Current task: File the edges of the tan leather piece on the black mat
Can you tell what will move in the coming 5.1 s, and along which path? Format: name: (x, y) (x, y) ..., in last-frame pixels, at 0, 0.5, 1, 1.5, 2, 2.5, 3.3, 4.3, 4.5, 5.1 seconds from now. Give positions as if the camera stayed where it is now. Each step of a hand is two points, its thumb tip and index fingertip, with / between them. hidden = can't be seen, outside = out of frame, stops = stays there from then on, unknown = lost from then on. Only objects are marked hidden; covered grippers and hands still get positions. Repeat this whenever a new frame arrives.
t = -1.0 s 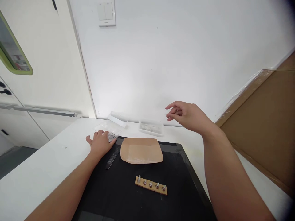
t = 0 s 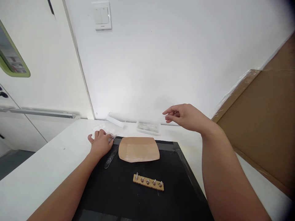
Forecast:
black nail file: (111, 158) (111, 158) (111, 158) (111, 158) (110, 159) (110, 159) (136, 146) (141, 152) (141, 152) (142, 149)
clear artificial nail tip: hidden hidden hidden hidden hidden hidden (153, 147) (149, 148) (147, 150) (148, 146)
left hand: (112, 139)/(112, 138) (111, 138)/(110, 140) (111, 136)/(111, 139) (121, 146)/(119, 150) (117, 149)/(115, 153) (117, 148)/(115, 148) (135, 149)/(138, 145) (141, 154)/(147, 157) stops
right hand: (168, 117)/(164, 116) (172, 116)/(173, 120) (196, 116)/(194, 120) (178, 134)/(180, 139) (167, 146)/(168, 149) (165, 148)/(166, 152) (155, 147)/(154, 149) (151, 147)/(150, 150) stops

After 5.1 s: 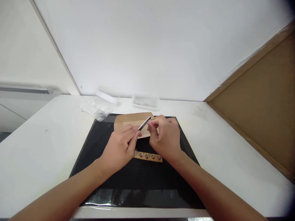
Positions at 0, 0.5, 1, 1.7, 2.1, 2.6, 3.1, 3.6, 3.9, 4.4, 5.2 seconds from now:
black nail file: (141, 128) (141, 127) (140, 128) (140, 128) (142, 126) (141, 125) (141, 126) (141, 126) (132, 116) (109, 112) (106, 127)
clear artificial nail tip: (147, 123) (146, 124) (144, 126) (143, 127) (147, 124) (143, 125) (142, 129) (143, 128) (146, 124) (148, 123) (142, 135)
left hand: (139, 134)/(145, 134) (138, 134)/(147, 129) (138, 136)/(147, 129) (139, 134)/(147, 135) (138, 134)/(147, 130) (137, 135)/(147, 127) (138, 135)/(149, 128) (138, 135)/(149, 130) (128, 125)/(133, 117) (109, 114)/(110, 110) (138, 136)/(146, 133)
right hand: (149, 124)/(150, 128) (148, 125)/(149, 128) (148, 125)/(148, 129) (147, 126)/(148, 129) (148, 126)/(149, 130) (147, 126)/(147, 130) (147, 127)/(147, 131) (148, 126)/(149, 130) (149, 124)/(149, 127) (150, 123)/(151, 126) (145, 133)/(146, 137)

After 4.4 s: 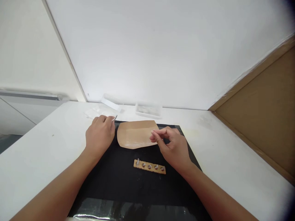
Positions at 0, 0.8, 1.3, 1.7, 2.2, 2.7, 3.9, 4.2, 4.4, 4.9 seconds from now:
black nail file: (114, 120) (111, 134) stops
clear artificial nail tip: (152, 132) (145, 144) (146, 145) (145, 144) (144, 144) (145, 146) (149, 156) (146, 165) stops
left hand: (114, 121)/(115, 118) (141, 144)/(149, 142) (143, 147)/(150, 145) (143, 146)/(148, 144) (142, 145)/(144, 143) (144, 145)/(143, 143) (147, 151)/(140, 149) (143, 147)/(140, 147) stops
right hand: (153, 132)/(154, 135) (149, 142)/(149, 146) (148, 144)/(151, 146) (148, 143)/(148, 145) (148, 147)/(146, 148) (144, 151)/(149, 153) (146, 164)/(153, 155) (144, 174)/(151, 164) (143, 172)/(150, 162) (142, 170)/(150, 162)

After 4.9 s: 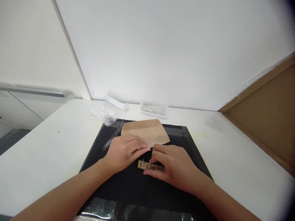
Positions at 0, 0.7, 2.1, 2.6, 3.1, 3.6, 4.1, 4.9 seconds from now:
clear artificial nail tip: (149, 165) (149, 165) (149, 165) (149, 165) (151, 166) (164, 160) (166, 168) (163, 168)
left hand: (149, 149)/(147, 148) (148, 148)/(145, 148) (146, 147)/(145, 148) (146, 148)/(144, 148) (145, 147)/(144, 148) (145, 146)/(143, 149) (142, 146)/(145, 151) (143, 148)/(146, 151)
right hand: (147, 171)/(155, 164) (147, 167)/(156, 165) (147, 168)/(154, 163) (147, 169)/(154, 163) (149, 169)/(156, 164) (164, 165)/(170, 161) (167, 175)/(171, 168) (162, 174)/(170, 168)

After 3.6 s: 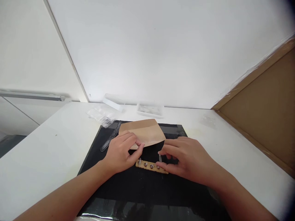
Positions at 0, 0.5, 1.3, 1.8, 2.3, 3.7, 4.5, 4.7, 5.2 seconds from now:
clear artificial nail tip: (160, 158) (162, 165) (160, 166) stops
right hand: (160, 162)/(165, 158) (164, 171)/(167, 165) (159, 171)/(167, 165) (158, 169)/(167, 166) (158, 169)/(167, 165) (157, 174)/(167, 167) (162, 163)/(164, 168) (161, 164)/(163, 168) (162, 162)/(163, 168)

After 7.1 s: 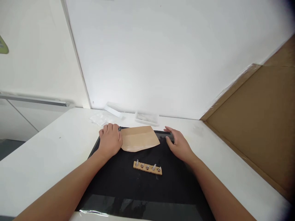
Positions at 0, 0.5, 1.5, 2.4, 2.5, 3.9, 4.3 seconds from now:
black nail file: hidden (114, 130) (117, 123) (127, 125) (127, 126) (131, 128) (130, 128)
left hand: (118, 132)/(119, 129) (112, 138)/(113, 140) (112, 129)/(112, 130) (124, 132)/(121, 125) (124, 132)/(121, 126) (127, 135)/(126, 129) (127, 134)/(127, 130)
right hand: (167, 137)/(165, 127) (166, 136)/(165, 128) (147, 120)/(147, 120) (151, 119)/(150, 117) (151, 117)/(149, 115) (156, 112)/(155, 113) (155, 112)/(155, 114)

